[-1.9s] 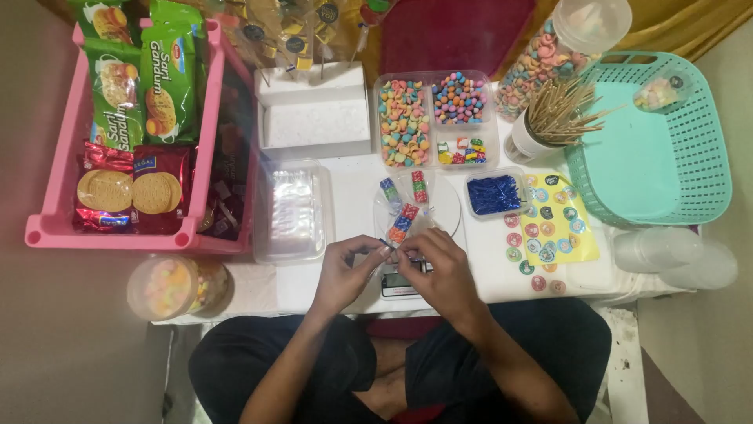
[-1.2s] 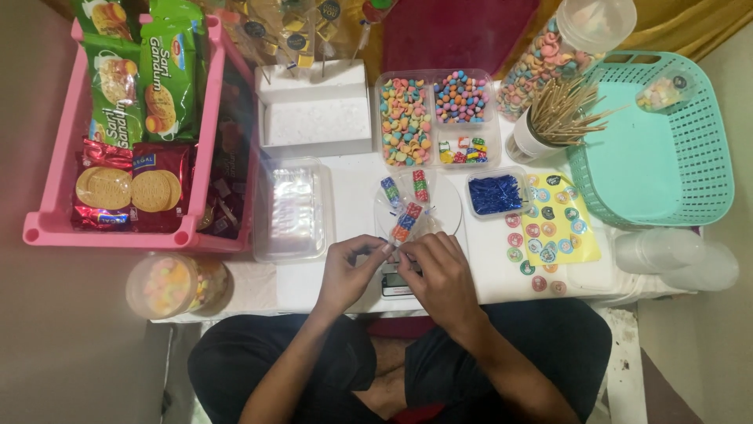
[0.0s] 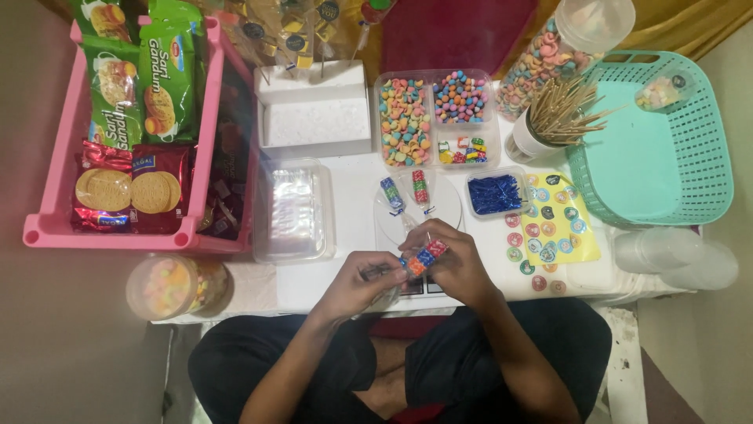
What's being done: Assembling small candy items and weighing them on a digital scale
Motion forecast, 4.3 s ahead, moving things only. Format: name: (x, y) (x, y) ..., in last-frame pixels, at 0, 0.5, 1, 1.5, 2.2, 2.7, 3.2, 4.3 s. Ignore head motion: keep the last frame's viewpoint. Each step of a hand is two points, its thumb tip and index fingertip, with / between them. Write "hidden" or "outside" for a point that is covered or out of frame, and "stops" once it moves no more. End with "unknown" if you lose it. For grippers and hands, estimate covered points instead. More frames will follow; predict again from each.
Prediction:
wrapped red, blue and orange candy skewer: (425, 258) (424, 231) (438, 239) (405, 225) (395, 222) (412, 254) (396, 222) (406, 232)
blue twist tie: (402, 261) (399, 245) (393, 244) (386, 243) (385, 241) (393, 269) (387, 243) (393, 249)
left hand: (408, 274)/(407, 281) (402, 253)/(404, 259) (406, 262)/(411, 267) (391, 249)/(397, 256) (383, 244)/(386, 255) (398, 267)/(396, 278) (386, 245)/(391, 253) (400, 253)/(396, 242)
right hand: (415, 256)/(406, 252) (407, 261)/(401, 251) (407, 261)/(403, 254) (396, 258)/(385, 254) (403, 247)/(395, 248) (404, 265)/(400, 252) (392, 254)/(393, 246) (391, 254)/(394, 254)

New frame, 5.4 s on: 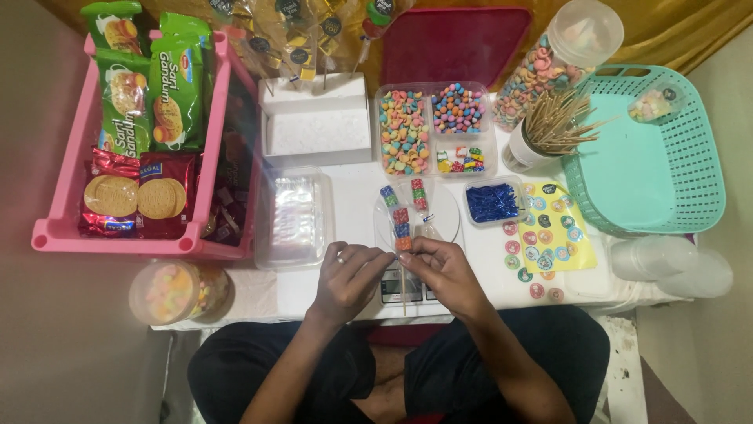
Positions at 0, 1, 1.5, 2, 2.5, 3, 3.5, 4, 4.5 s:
left hand: (387, 257)/(393, 256) (388, 266)/(388, 267) (388, 259)/(393, 258) (386, 267)/(389, 270) (390, 255)/(393, 253) (386, 257)/(391, 261) (393, 261)/(390, 249) (389, 254)/(390, 257) (386, 252)/(388, 240)

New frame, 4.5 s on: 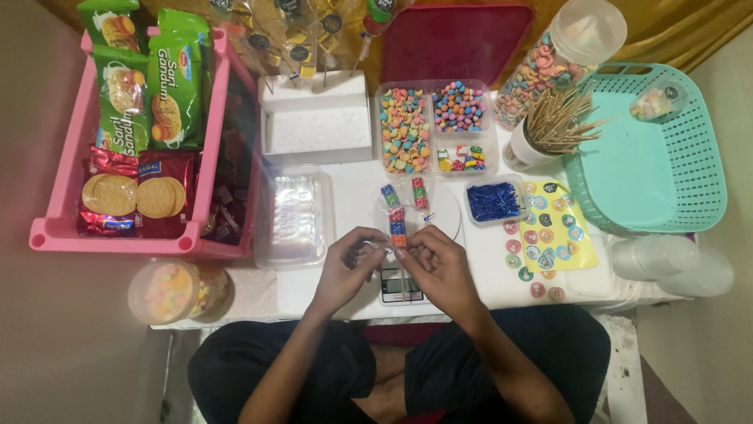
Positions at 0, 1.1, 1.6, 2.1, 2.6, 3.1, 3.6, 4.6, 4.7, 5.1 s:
wrapped red, blue and orange candy skewer: (398, 227) (406, 210) (405, 216) (455, 190) (442, 195) (440, 200) stops
blue twist tie: (391, 250) (406, 236) (405, 243) hidden hidden hidden hidden hidden hidden hidden
left hand: (384, 253)/(386, 240) (396, 202)/(396, 195) (383, 194)/(390, 209) (376, 221)/(380, 220) (392, 240)/(379, 207) (392, 239)/(382, 209) (390, 239)/(378, 211) (396, 241)/(377, 209) (394, 241)/(378, 209) (392, 241)/(380, 246)
right hand: (399, 252)/(404, 254) (415, 239)/(414, 238) (416, 246)/(415, 243) (453, 217)/(453, 214) (442, 219)/(452, 214) (442, 220)/(445, 207) (573, 207)/(569, 202) (531, 220)/(532, 213) (533, 220)/(533, 214) (543, 215)/(542, 211)

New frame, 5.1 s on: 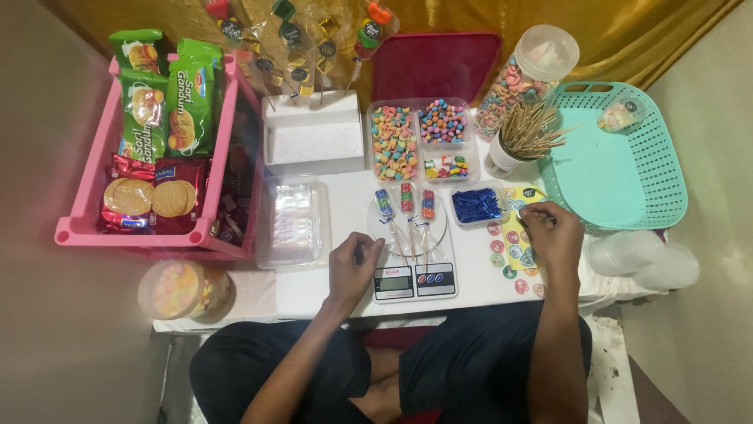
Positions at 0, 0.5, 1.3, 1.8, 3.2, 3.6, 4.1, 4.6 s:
wrapped blue and green candy skewer: (384, 205) (383, 205) (386, 214) (406, 225) (416, 234) (417, 236) (413, 234) (420, 239)
round light blue sticker: hidden hidden (513, 200) (454, 214) (419, 231) (418, 234) (415, 232) (421, 236)
left hand: (384, 243)/(373, 249) (390, 246)/(376, 251) (381, 259)/(385, 250) (395, 267)/(399, 258) (401, 276)/(405, 265) (401, 277)/(406, 268) (405, 277)/(408, 268) (413, 287)/(412, 270)
right hand: (522, 218)/(522, 214) (524, 211)/(526, 204) (516, 205)/(519, 197) (453, 217)/(458, 210) (426, 234)/(422, 229) (425, 235)/(421, 229) (426, 231)/(432, 208) (418, 239)/(422, 226)

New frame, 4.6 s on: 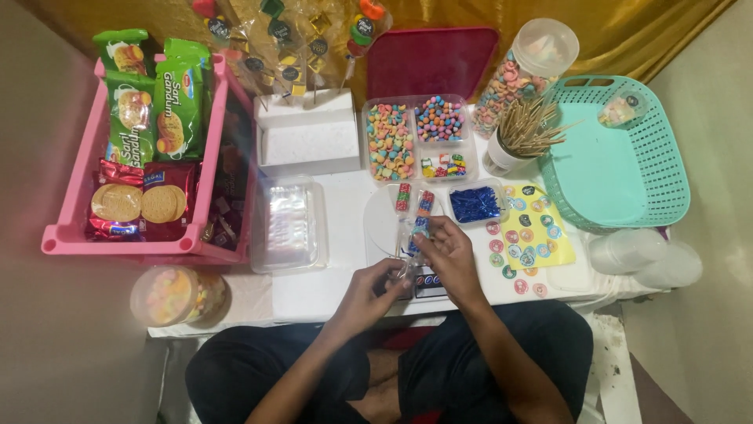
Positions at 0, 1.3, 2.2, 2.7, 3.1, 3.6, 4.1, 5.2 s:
wrapped blue and green candy skewer: (418, 237) (395, 267) (395, 268) (391, 262) stops
round light blue sticker: (418, 234) (395, 267) (395, 268) (391, 262) stops
left hand: (410, 286)/(409, 269) (389, 264)/(388, 263) (387, 270)/(388, 263) (383, 262)/(387, 257) (382, 260)/(387, 259) (385, 262)/(382, 264) (379, 257)/(375, 260) (380, 264)/(380, 260)
right hand: (415, 237)/(419, 224) (399, 252)/(396, 252) (398, 251)/(402, 255) (397, 253)/(398, 254) (397, 255)/(400, 254) stops

